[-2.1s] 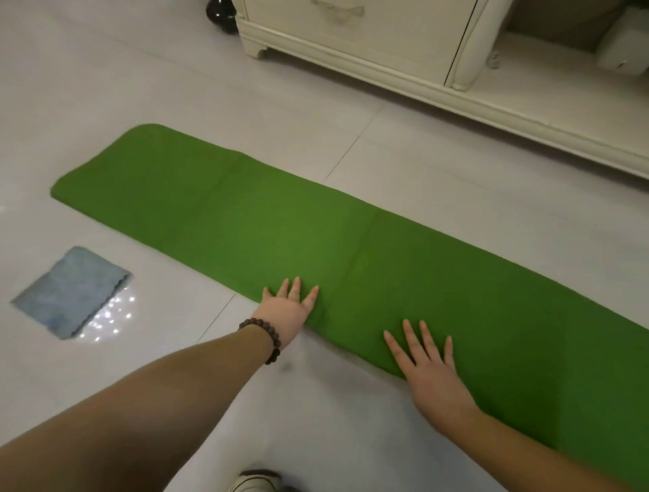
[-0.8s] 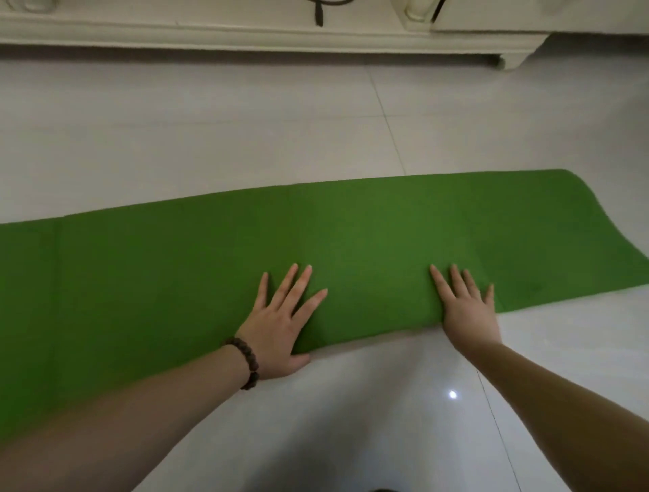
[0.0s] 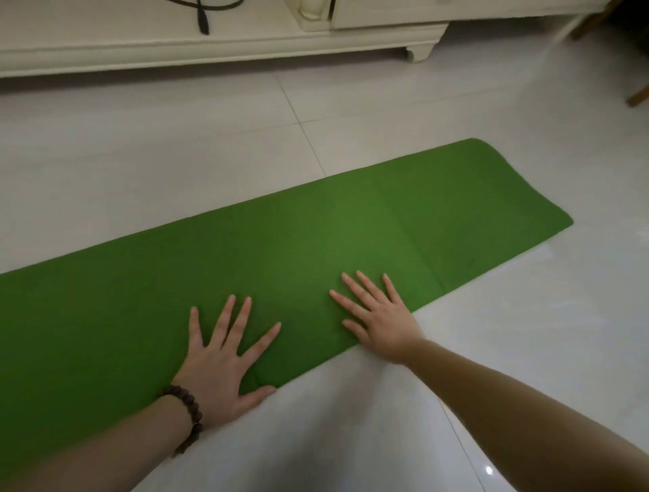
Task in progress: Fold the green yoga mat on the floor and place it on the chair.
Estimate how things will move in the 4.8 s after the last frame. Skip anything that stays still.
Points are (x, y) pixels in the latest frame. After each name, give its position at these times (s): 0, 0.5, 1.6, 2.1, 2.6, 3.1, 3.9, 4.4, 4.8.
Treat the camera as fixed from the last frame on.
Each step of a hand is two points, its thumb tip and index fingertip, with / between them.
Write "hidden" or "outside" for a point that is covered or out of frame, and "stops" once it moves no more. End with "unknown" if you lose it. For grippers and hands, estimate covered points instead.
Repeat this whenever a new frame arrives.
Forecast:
green yoga mat: (248, 289) (290, 270) (5, 413) outside outside outside (170, 342) (259, 296) (267, 297)
left hand: (277, 387)/(272, 333) (329, 352)/(316, 274) outside outside outside outside (189, 351)/(179, 286) (305, 375)/(273, 335) (302, 381)/(275, 330)
right hand: (344, 317)/(335, 287) (475, 239)/(509, 227) (46, 420)/(74, 344) outside outside outside (323, 350)/(307, 300) (471, 272)/(479, 271) (482, 248)/(493, 240)

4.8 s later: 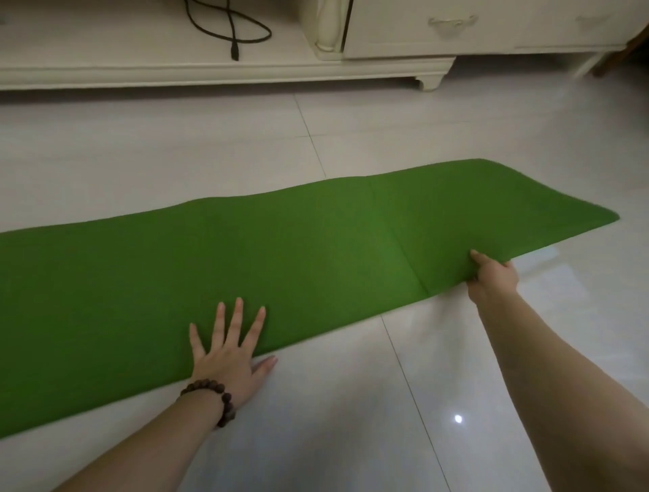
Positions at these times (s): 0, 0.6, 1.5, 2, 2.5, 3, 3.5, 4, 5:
green yoga mat: (253, 272) (183, 292) (155, 297) (132, 291) outside outside outside outside outside
left hand: (274, 350)/(258, 304) (223, 359)/(179, 312) (209, 369)/(219, 304) (199, 336)/(228, 272) outside outside outside outside outside
right hand: (467, 252)/(480, 247) (344, 311)/(343, 268) (313, 325)/(312, 295) (344, 301)/(335, 257) (221, 303)/(192, 232) outside outside outside (19, 386)/outside

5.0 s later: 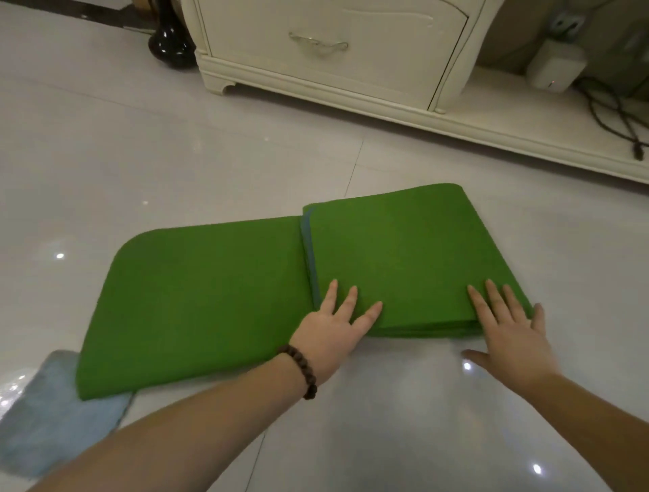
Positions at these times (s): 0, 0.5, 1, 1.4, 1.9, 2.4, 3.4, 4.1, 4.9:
green yoga mat: (335, 279) (361, 236) (630, 110) outside outside (536, 257) (538, 259) (480, 258) (453, 288)
left hand: (341, 325)/(382, 296) (333, 272)/(350, 220) (558, 63)/outside (538, 132)/outside (625, 43)/outside (463, 212)/(437, 137) (499, 219)/(489, 172) (403, 323)/(429, 267) (401, 357)/(395, 325)
right hand: (463, 359)/(471, 288) (503, 255)/(509, 218) outside outside outside (578, 251)/(609, 142) (593, 252)/(612, 199) (539, 348)/(546, 300) (527, 377)/(486, 330)

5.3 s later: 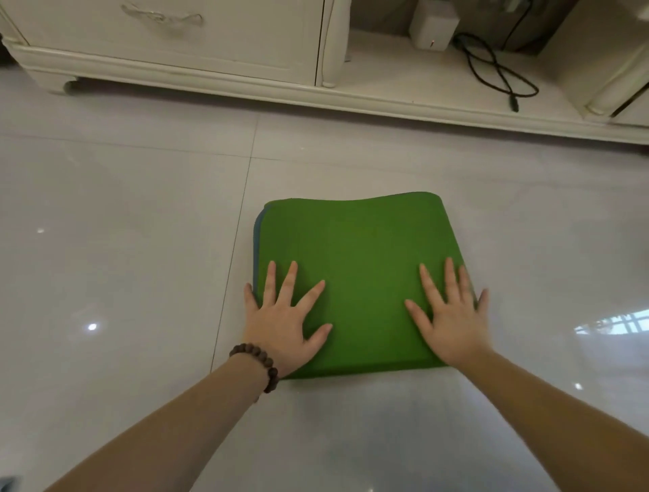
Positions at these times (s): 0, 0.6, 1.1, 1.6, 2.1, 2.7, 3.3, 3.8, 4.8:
green yoga mat: (357, 282) (363, 281) (362, 279) (362, 282) (360, 280) (367, 282) (370, 282) (498, 330) hidden
left hand: (331, 323)/(322, 276) (330, 315)/(314, 273) (343, 297)/(328, 253) (329, 240)/(311, 204) (336, 328)/(318, 283) (317, 284)/(281, 243) (318, 286)/(276, 239) (386, 380)/(248, 263) unknown
right hand: (410, 299)/(421, 264) (399, 228)/(413, 206) (426, 291)/(444, 263) (425, 291)/(442, 263) (422, 291)/(438, 262) (430, 274)/(457, 246) (431, 277)/(462, 242) (629, 289)/outside unknown

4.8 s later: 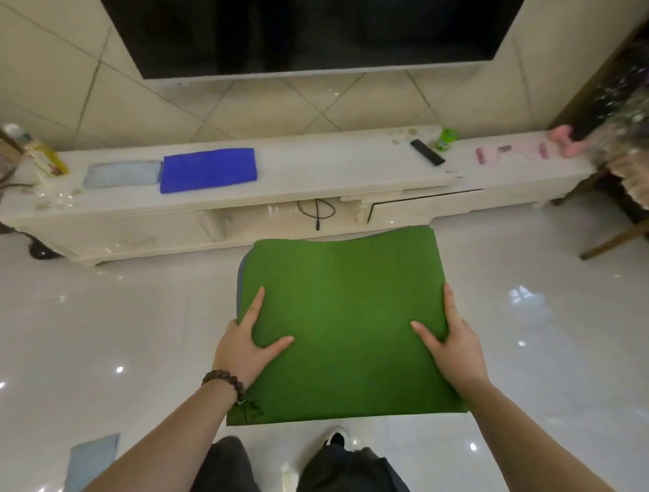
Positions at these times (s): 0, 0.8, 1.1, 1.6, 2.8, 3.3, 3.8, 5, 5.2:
green yoga mat: (345, 325) (542, 223) (615, 205) outside outside outside outside stops
left hand: (295, 334)/(263, 284) (505, 204)/(492, 163) (577, 182)/(577, 142) outside outside outside outside outside outside
right hand: (413, 321)/(450, 281) (610, 250)/outside outside outside outside outside outside outside outside

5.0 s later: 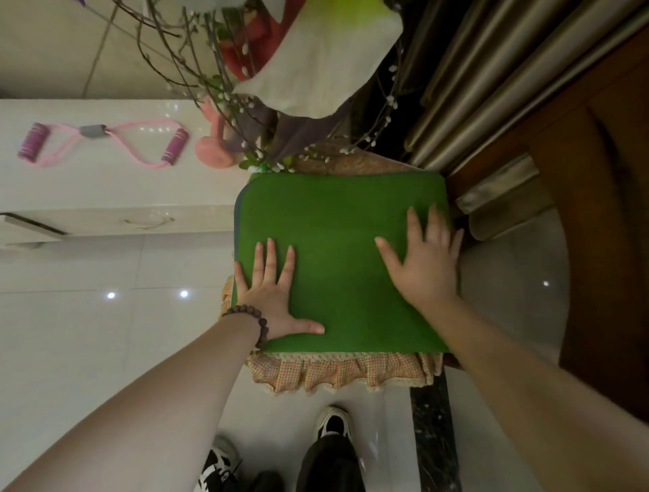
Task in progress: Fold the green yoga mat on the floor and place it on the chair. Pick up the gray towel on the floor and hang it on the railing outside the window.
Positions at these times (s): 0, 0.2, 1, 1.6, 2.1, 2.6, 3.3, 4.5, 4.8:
left hand: (326, 328)/(289, 245) (324, 338)/(291, 249) (301, 315)/(282, 273) outside unknown
right hand: (379, 238)/(411, 207) (331, 313)/(354, 268) (385, 301)/(403, 267) (252, 398)/(274, 319) outside unknown

